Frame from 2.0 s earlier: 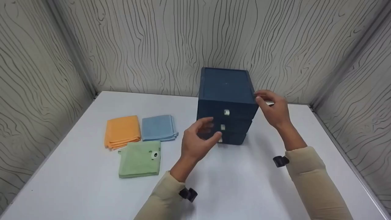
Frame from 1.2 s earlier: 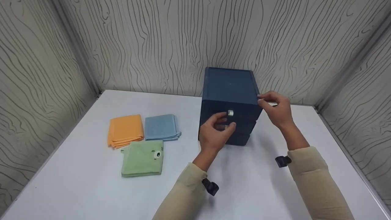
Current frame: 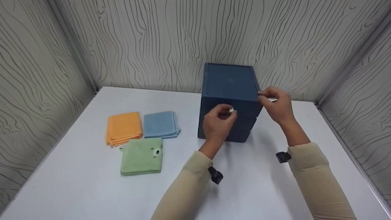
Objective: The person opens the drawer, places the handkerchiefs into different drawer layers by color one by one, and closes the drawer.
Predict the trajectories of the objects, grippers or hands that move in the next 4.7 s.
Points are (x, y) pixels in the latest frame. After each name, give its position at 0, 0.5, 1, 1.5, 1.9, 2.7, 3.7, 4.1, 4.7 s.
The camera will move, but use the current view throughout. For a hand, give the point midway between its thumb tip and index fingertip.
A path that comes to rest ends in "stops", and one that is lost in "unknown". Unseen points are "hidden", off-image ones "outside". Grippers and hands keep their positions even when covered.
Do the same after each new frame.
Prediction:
dark blue drawer with white pull tab: (232, 108) (232, 109) (233, 113) (234, 114) (234, 115) (234, 119) (235, 123) stops
left hand: (238, 115) (238, 118) (239, 123) (240, 125) (241, 128) (241, 136) (242, 145) stops

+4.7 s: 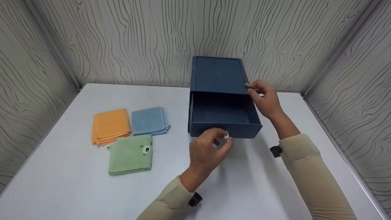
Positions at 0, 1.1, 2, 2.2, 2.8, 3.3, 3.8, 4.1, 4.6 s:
left hand: (232, 141) (234, 148) (228, 163) (219, 170) (188, 166) (167, 162) (158, 164) stops

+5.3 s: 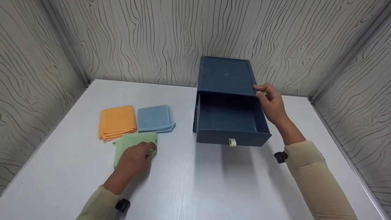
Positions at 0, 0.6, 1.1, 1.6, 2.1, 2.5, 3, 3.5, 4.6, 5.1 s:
green handkerchief with cartoon face: (136, 150) (135, 149) (137, 143) (142, 136) (156, 128) (172, 115) (189, 105) (215, 97) (212, 108) (213, 111)
left hand: (158, 157) (157, 161) (150, 155) (150, 145) (164, 134) (178, 122) (194, 112) (220, 106) (237, 113) (226, 125)

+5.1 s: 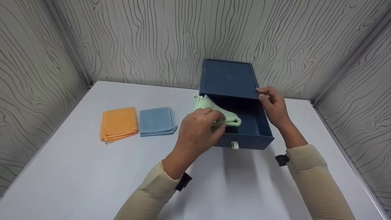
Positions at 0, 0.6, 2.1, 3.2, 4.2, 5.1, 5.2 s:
green handkerchief with cartoon face: (216, 114) (220, 111) (230, 117) stops
dark blue drawer with white pull tab: (235, 124) (235, 124) (235, 124) (235, 124) (234, 120) (231, 114) (231, 113)
left hand: (228, 128) (239, 121) (245, 126) (241, 153) (239, 142) (236, 127) (236, 125)

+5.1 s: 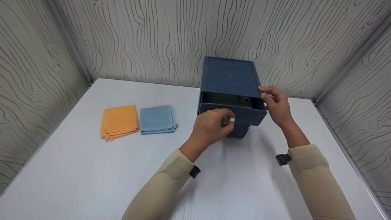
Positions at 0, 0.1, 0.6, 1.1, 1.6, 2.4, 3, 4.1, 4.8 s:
dark blue drawer with white pull tab: (232, 113) (232, 112) (231, 106) stops
left hand: (237, 126) (237, 124) (237, 117) (238, 114) (237, 114) (229, 128) (231, 128) (231, 131) (230, 135)

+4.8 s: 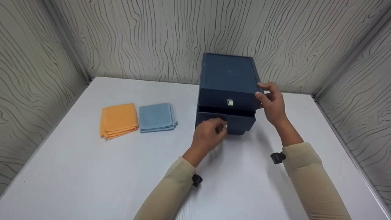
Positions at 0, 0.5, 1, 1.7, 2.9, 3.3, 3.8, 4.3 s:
dark blue drawer with white pull tab: (226, 121) (226, 122) (227, 125) (228, 128) (229, 132) stops
left hand: (230, 132) (231, 135) (232, 140) (232, 148) (233, 157) (233, 159) (233, 161) (223, 150)

